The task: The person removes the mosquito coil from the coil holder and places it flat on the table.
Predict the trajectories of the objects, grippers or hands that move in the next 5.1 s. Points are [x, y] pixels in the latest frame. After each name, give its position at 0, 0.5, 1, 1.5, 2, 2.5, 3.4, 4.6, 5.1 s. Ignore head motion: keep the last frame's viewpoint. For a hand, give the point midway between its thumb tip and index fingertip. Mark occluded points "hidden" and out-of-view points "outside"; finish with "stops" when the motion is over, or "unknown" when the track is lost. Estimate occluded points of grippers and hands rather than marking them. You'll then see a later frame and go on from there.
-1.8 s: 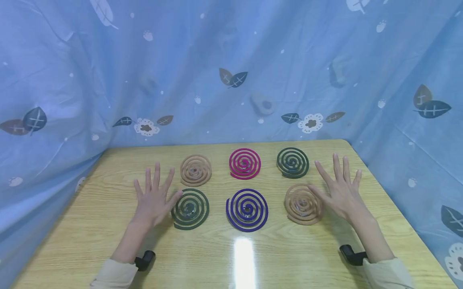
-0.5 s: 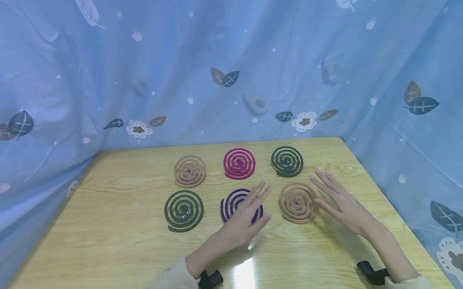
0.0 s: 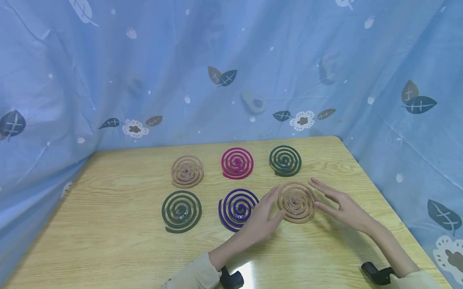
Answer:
tan mosquito coil: [297, 202] [297, 202] [297, 202] [299, 203] [299, 204] [299, 204] [300, 204] [305, 205] [312, 209]
left hand: [285, 199] [283, 199] [286, 198] [286, 199] [286, 200] [285, 201] [286, 201] [293, 205] [300, 210]
right hand: [315, 194] [317, 198] [316, 197] [315, 197] [316, 200] [316, 201] [320, 202] [325, 203] [332, 209]

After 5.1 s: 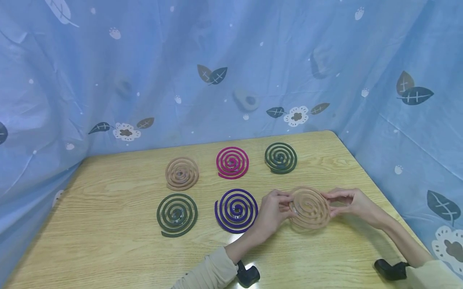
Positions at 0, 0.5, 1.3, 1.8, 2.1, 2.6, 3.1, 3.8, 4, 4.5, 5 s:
tan mosquito coil: [309, 207] [318, 212] [328, 212] [329, 212] [329, 213] [330, 211] stops
left hand: [297, 208] [306, 213] [315, 214] [317, 213] [317, 212] [320, 217] [317, 218] [316, 217] stops
right hand: [329, 206] [339, 211] [349, 212] [349, 211] [348, 211] stops

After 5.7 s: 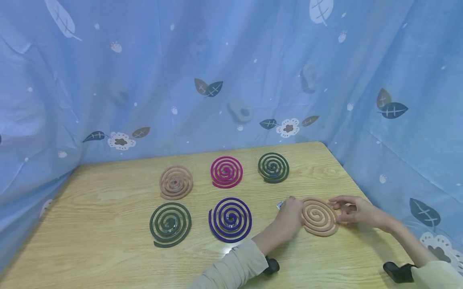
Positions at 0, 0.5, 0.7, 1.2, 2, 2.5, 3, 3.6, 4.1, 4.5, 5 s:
left hand: [306, 217] [305, 188] [301, 182] [288, 166] [266, 160] [262, 165] [262, 168] [262, 168] [264, 167] [264, 168] [268, 167]
right hand: [336, 211] [335, 194] [327, 189] [308, 173] [293, 161] [290, 162] [289, 165] [289, 167] [291, 167] stops

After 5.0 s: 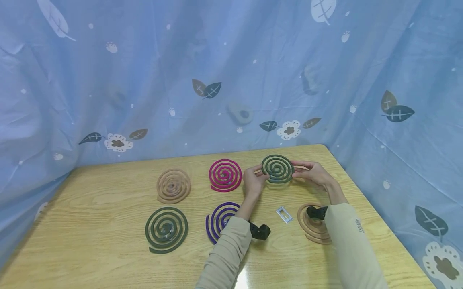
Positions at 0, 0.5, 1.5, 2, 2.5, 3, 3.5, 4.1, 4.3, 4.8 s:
dark green mosquito coil: [278, 169] [282, 170] [293, 173] [298, 176] [301, 178] stops
left hand: [267, 170] [272, 172] [283, 177] [287, 179] [291, 181] stops
right hand: [294, 169] [299, 171] [311, 175] [316, 176] [319, 179] stops

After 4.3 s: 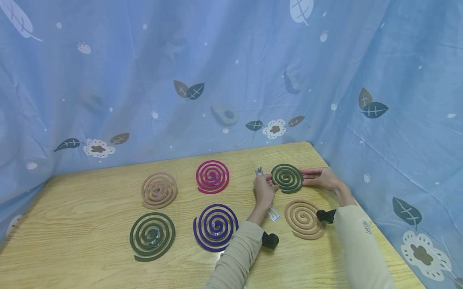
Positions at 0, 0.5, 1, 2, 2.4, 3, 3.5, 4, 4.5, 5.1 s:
left hand: [277, 182] [277, 182] [277, 181] [266, 185] [230, 200] [202, 217] stops
right hand: [304, 177] [304, 178] [305, 178] [299, 187] [281, 211] [248, 228] [240, 226] stops

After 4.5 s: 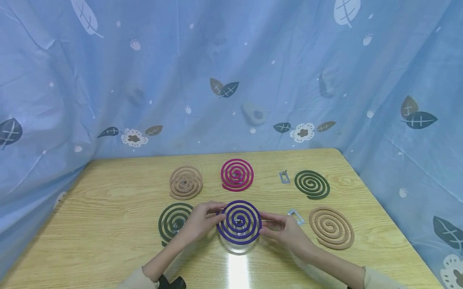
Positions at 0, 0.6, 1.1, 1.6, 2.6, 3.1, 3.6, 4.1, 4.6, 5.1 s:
purple mosquito coil: [239, 222] [242, 224] [242, 227] [244, 226] [248, 226] [252, 228] [253, 227] [257, 232] [261, 239] [265, 239]
left hand: [227, 213] [227, 216] [226, 222] [228, 221] [233, 228] [235, 230] [236, 231] [239, 237] [244, 243] [247, 243]
right hand: [260, 224] [260, 227] [262, 228] [264, 228] [268, 228] [272, 229] [272, 229] [276, 231] [281, 237] [285, 238]

